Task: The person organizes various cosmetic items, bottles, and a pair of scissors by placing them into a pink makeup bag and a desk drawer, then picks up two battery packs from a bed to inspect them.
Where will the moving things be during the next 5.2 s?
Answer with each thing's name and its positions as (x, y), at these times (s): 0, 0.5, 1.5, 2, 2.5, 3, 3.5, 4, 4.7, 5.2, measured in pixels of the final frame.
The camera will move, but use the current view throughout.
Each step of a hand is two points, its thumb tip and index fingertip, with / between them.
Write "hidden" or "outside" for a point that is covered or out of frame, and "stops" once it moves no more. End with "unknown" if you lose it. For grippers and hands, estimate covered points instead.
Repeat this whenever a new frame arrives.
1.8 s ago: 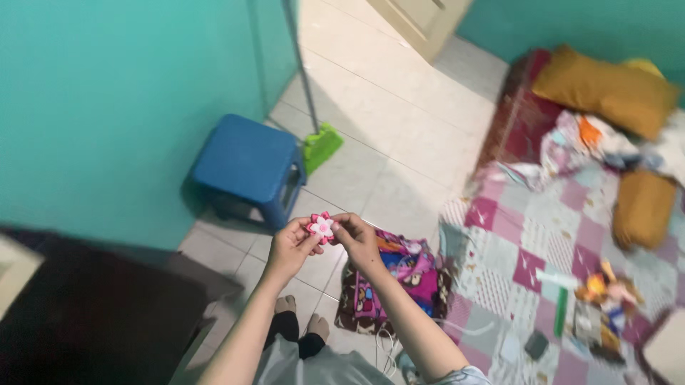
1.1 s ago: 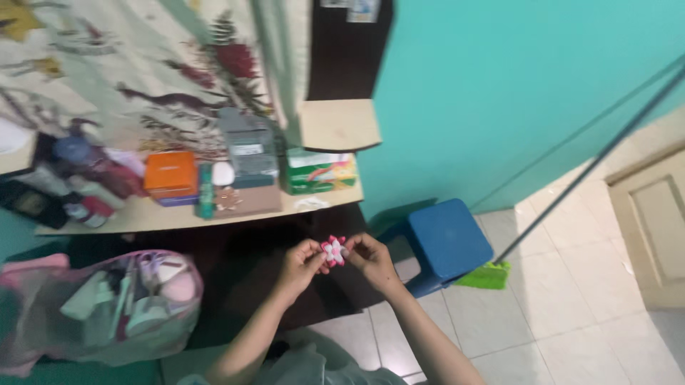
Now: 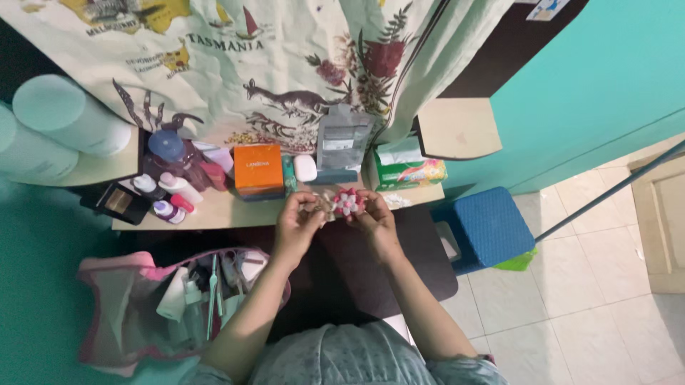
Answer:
pink and white flower brooch: (347, 203) (367, 285) outside outside outside outside (389, 374) (373, 300) (384, 217) (374, 193)
beige flower brooch: (322, 206) (331, 261) hidden hidden hidden hidden (342, 334) (336, 298) (356, 217) (353, 194)
left hand: (324, 212)/(315, 198) (331, 272)/(327, 246) (363, 325)/(361, 299) (365, 330)/(363, 304) (360, 328)/(358, 305) (357, 323)/(353, 299) (338, 317)/(329, 284) (330, 291)/(321, 270) (345, 219)/(336, 202) (344, 195)/(341, 184)
right hand: (357, 208)/(355, 195) (364, 261)/(359, 258) (379, 355)/(382, 341) (375, 336)/(377, 319) (368, 326)/(369, 318) (365, 324)/(364, 313) (354, 319)/(348, 296) (356, 265)/(349, 263) (378, 215)/(376, 207) (373, 194)/(374, 185)

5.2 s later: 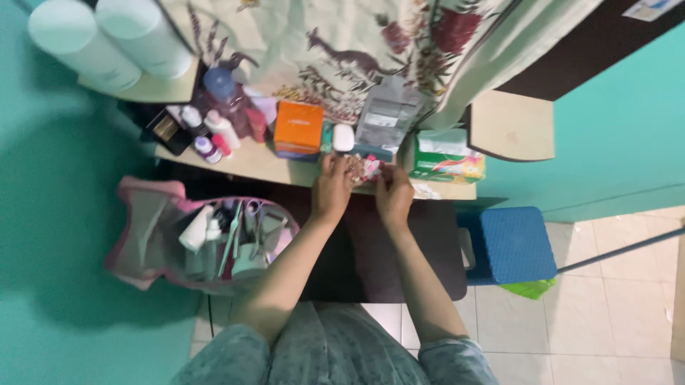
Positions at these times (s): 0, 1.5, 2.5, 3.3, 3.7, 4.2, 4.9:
pink and white flower brooch: (371, 167) (375, 182) stops
pink makeup bag: (209, 240) (210, 255) (222, 248) (245, 248) (288, 256) (293, 255) (298, 264)
left hand: (349, 173)/(348, 160) (180, 253)/(180, 251) (201, 241)/(193, 243) (215, 238)/(209, 236) (274, 251)/(264, 247) (306, 262)/(304, 230) (300, 258)/(300, 230)
right hand: (380, 176)/(384, 166) (285, 244)/(284, 245) (235, 234)/(219, 209) (325, 235)/(330, 224) (362, 245)/(363, 236) (309, 256)/(313, 227) (351, 253)/(355, 236)

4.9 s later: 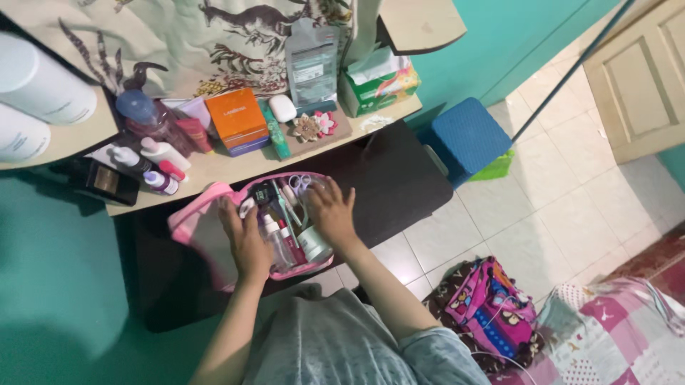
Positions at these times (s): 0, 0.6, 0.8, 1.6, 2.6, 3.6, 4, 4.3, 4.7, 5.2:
pink makeup bag: (262, 230) (259, 247) (218, 241) (218, 241) hidden hidden hidden hidden hidden hidden
left hand: (265, 232)/(253, 205) (262, 240)/(263, 224) (252, 246)/(243, 222) (254, 243)/(230, 209) (507, 331)/(542, 305) (657, 360)/outside outside outside outside outside
right hand: (312, 209)/(310, 191) (330, 207)/(324, 193) (301, 210)/(297, 189) (262, 229)/(265, 194) (522, 327)/(559, 327) outside outside outside outside outside

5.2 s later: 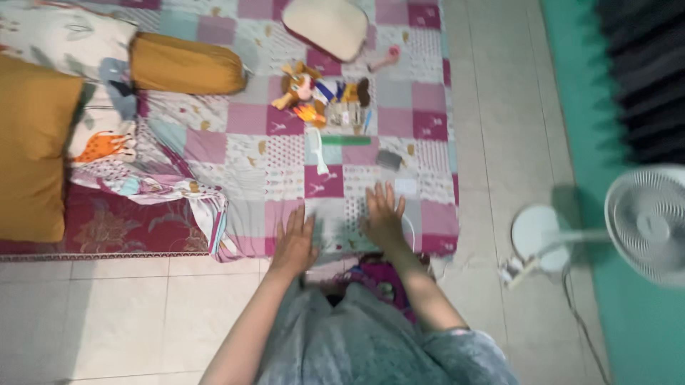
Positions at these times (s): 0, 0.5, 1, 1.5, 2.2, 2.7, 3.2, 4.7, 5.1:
green comb: (345, 140) (345, 140) (345, 140) (345, 140) (359, 164) (350, 165) (330, 176) (322, 233) (365, 270)
white hairbrush: (318, 151) (318, 151) (318, 151) (318, 151) (326, 174) (313, 179) (323, 182) (315, 235) (361, 271)
left hand: (318, 248)/(311, 212) (311, 208)/(309, 170) (316, 199)/(311, 165) (317, 187)/(312, 159) (328, 165)/(319, 147) (313, 156)/(312, 150) (326, 156)/(327, 155) (318, 224)/(324, 222) (377, 271)/(383, 270)
right hand: (360, 221)/(368, 191) (346, 200)/(363, 174) (350, 196)/(364, 172) (346, 181)/(358, 160) (349, 160)/(350, 147) (352, 161)/(353, 161) (327, 157)/(330, 153) (329, 229)/(335, 218) (385, 280)/(395, 271)

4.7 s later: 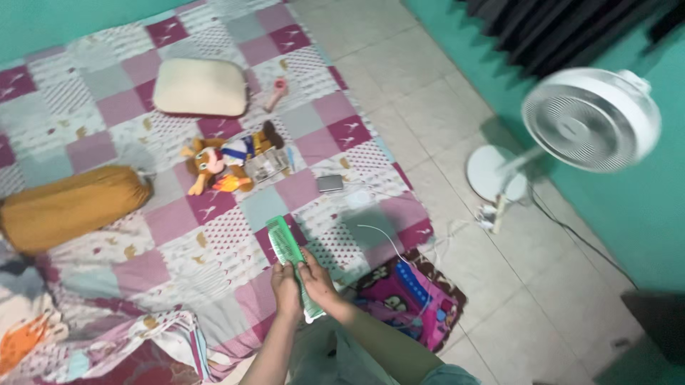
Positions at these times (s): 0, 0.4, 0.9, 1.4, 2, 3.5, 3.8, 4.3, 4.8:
green comb: (294, 262) (389, 292) outside outside outside outside outside outside outside
white hairbrush: (289, 269) (391, 300) outside outside outside outside outside outside outside
left hand: (288, 264)/(293, 258) (372, 283)/(378, 279) outside outside outside outside outside outside outside
right hand: (302, 264)/(302, 247) (386, 291)/(390, 274) outside outside outside outside outside outside outside

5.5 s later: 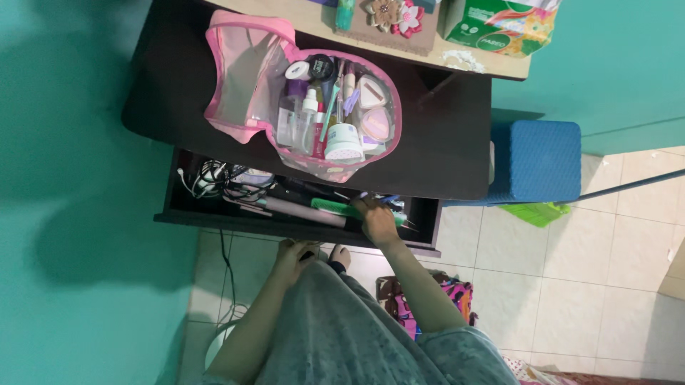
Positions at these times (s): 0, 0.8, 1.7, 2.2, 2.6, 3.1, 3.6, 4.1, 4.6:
desk drawer: (298, 222) (300, 230) hidden hidden hidden (423, 55) stops
small dark nail clipper: (289, 105) (289, 105) (289, 105) (289, 105) (289, 105) (289, 105) (289, 105) (289, 105) (293, 149)
left hand: (306, 239)/(308, 240) (315, 242)/(296, 207) (291, 191)/(280, 178) (280, 198)/(276, 176) (285, 204)/(278, 166) (292, 202)/(292, 171) (288, 205)/(284, 186) (273, 217)/(268, 195) (268, 212)/(261, 192)
right hand: (367, 218)/(352, 205) (370, 256)/(369, 214) (378, 203)/(377, 193) (376, 209)/(376, 186) (358, 217)/(367, 185) (330, 213)/(328, 185) (325, 207)/(320, 179) (310, 186)/(305, 157) (301, 161)/(290, 148)

